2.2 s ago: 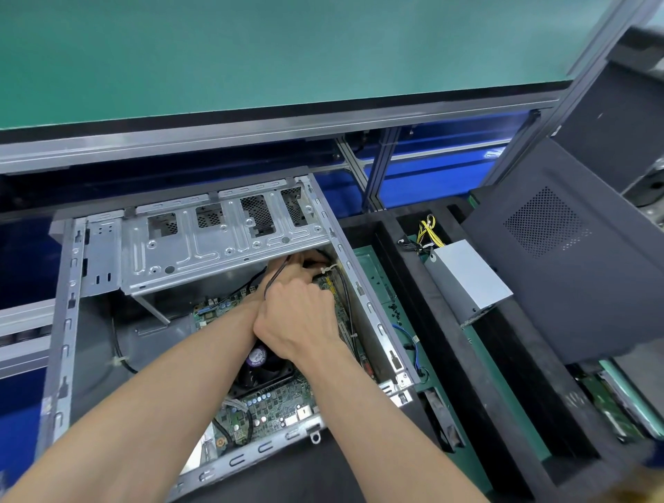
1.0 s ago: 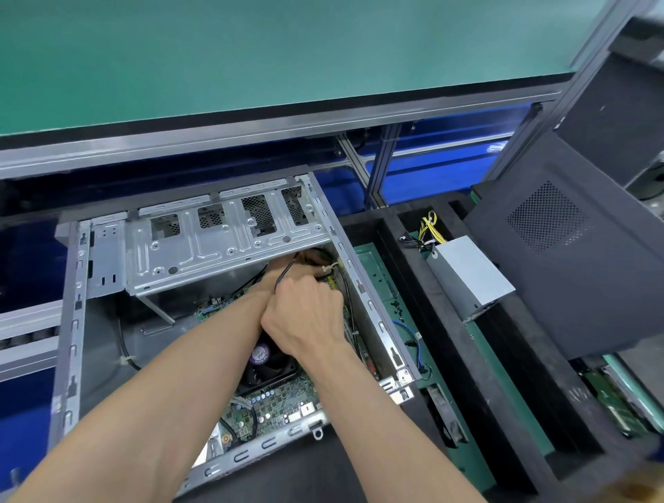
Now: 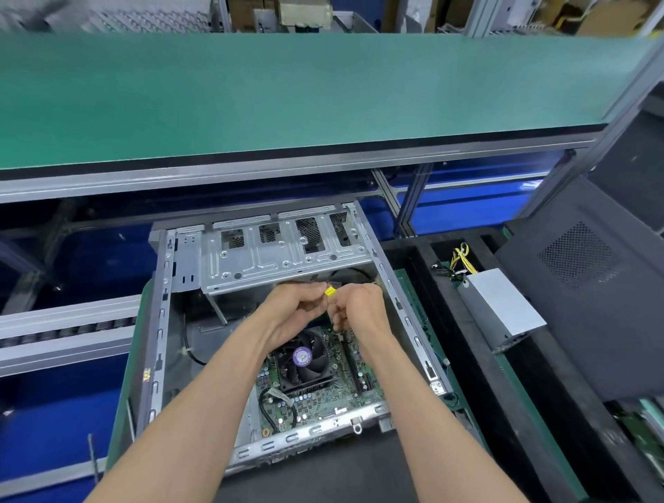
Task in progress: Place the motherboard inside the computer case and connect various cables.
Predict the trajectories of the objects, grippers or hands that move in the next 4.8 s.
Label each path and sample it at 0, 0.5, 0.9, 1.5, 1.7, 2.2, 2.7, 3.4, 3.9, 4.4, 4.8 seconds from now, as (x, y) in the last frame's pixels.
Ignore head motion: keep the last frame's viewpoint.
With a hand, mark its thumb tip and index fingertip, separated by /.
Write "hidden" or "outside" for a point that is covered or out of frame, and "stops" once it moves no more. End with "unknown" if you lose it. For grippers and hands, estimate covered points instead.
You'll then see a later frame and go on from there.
black cable with yellow connector: (331, 290) (326, 286) (344, 285) (357, 282) stops
left hand: (327, 291)/(331, 288) (324, 286)/(331, 284) (344, 283)/(345, 278) (358, 296)/(358, 294) (364, 287)/(363, 286) (367, 288)/(363, 285) (361, 294)/(362, 292) (368, 283)/(367, 280) (366, 285)/(367, 284) (366, 289)/(369, 289) (365, 287)/(364, 285)
right hand: (338, 307)/(325, 310) (331, 295)/(322, 299) (347, 306)/(339, 313) (335, 326)/(340, 322) (333, 327)/(339, 325) stops

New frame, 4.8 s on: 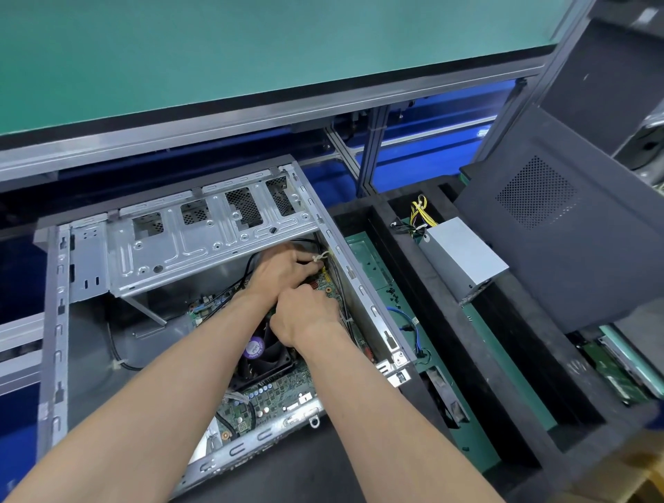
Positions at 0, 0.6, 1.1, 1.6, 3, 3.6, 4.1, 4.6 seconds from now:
left hand: (320, 258)/(320, 256) (322, 256)/(321, 255) (321, 259)/(323, 260) (327, 258)/(323, 259) (325, 265)/(311, 261) (327, 267)/(311, 268) (343, 306)/(338, 312) (337, 271)/(334, 279)
right hand: (281, 309)/(291, 303) (281, 309)/(290, 302) (282, 308)/(291, 300) (283, 309)/(292, 302) (284, 309)/(290, 301) (286, 318)/(290, 313) (290, 338)/(294, 326) (278, 347)/(293, 343)

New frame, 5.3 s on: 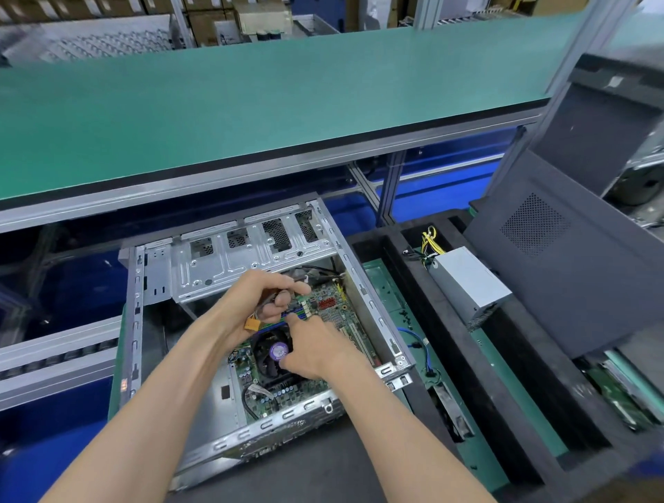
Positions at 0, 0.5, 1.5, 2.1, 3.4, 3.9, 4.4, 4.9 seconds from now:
black cable with orange connector: (272, 304) (281, 294) (270, 289) (274, 289) (285, 296) stops
left hand: (293, 283)/(307, 293) (282, 319)/(295, 308) (262, 296)/(269, 279) (274, 302)/(276, 282) (282, 299)/(286, 296) (282, 296)/(282, 297) (283, 300)/(284, 304) (280, 294)/(281, 301)
right hand: (288, 353)/(292, 318) (280, 350)/(289, 326) (273, 292)/(286, 298) (274, 292)/(279, 291) (283, 303)/(285, 308) (287, 299)/(290, 309) (290, 299)/(294, 305) (289, 298)/(292, 303)

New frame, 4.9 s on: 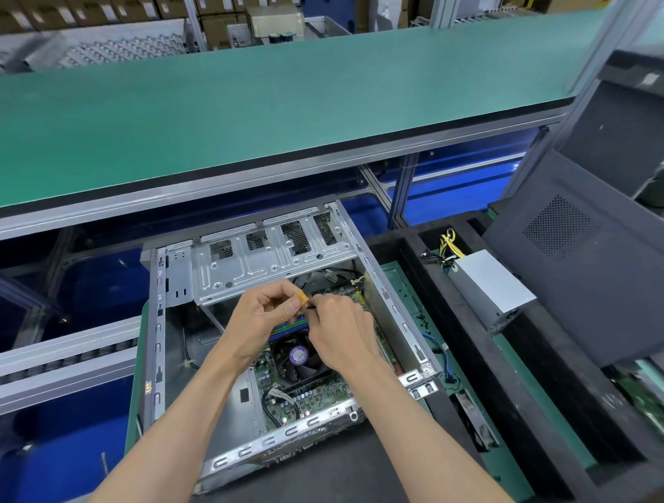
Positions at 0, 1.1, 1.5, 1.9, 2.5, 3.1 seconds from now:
black cable with orange connector: (304, 298) (321, 290) (315, 276) (316, 271) (311, 270) (306, 289)
left hand: (303, 298)/(304, 305) (322, 334)/(346, 335) (327, 308)/(328, 296) (324, 290)/(329, 279) (316, 285)/(321, 279) (310, 313)/(313, 307)
right hand: (310, 302)/(312, 307) (337, 304)/(333, 290) (297, 342)/(302, 347) (298, 366)/(304, 357) (297, 360)/(306, 355) (303, 365)/(313, 357)

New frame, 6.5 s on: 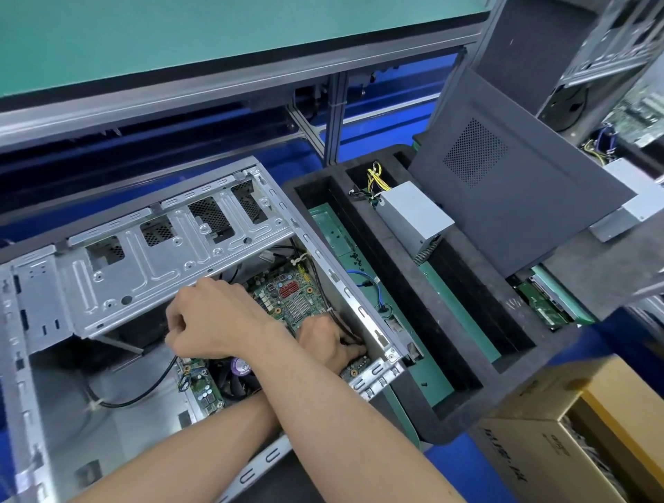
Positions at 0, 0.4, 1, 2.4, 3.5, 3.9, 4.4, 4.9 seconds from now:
green motherboard with CPU fan: (265, 347) (265, 347) (265, 347) (270, 355) (270, 355) (271, 354) (253, 340) (256, 342)
thin black case cable: (145, 394) (145, 394) (145, 394) (141, 361) (140, 365) (129, 360) (104, 336) (83, 341)
right hand: (184, 333)/(183, 339) (186, 335)/(180, 341) (253, 300)/(232, 298) (257, 409)/(222, 344) (259, 408)/(224, 347) (258, 405)/(220, 342) (232, 392)/(207, 329) (232, 392)/(211, 330)

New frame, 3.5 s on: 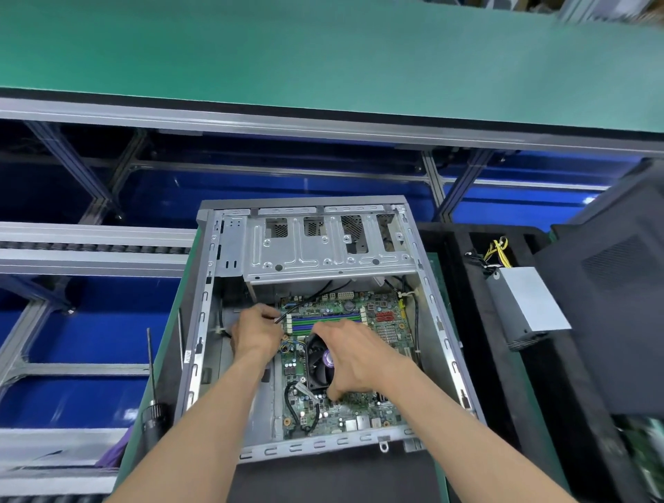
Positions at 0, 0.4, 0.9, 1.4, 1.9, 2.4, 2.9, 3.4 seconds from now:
green motherboard with CPU fan: (345, 361) (346, 360) (337, 341) (339, 344) (338, 348) (337, 345) stops
thin black case cable: (279, 318) (278, 312) (276, 288) (272, 286) (265, 287) (262, 302) (230, 313) (230, 313)
left hand: (273, 333)/(277, 313) (277, 328)/(277, 307) (275, 308)/(278, 288) (284, 298)/(279, 284) (280, 301)/(278, 285) (262, 303)/(271, 290) (262, 320)/(270, 320) (303, 304)/(317, 298)
right hand: (329, 398)/(320, 335) (329, 396)/(318, 330) (314, 373)/(313, 315) (314, 374)/(316, 317) (313, 379)/(318, 324) (301, 378)/(306, 304) (298, 383)/(303, 303) (298, 373)/(308, 304)

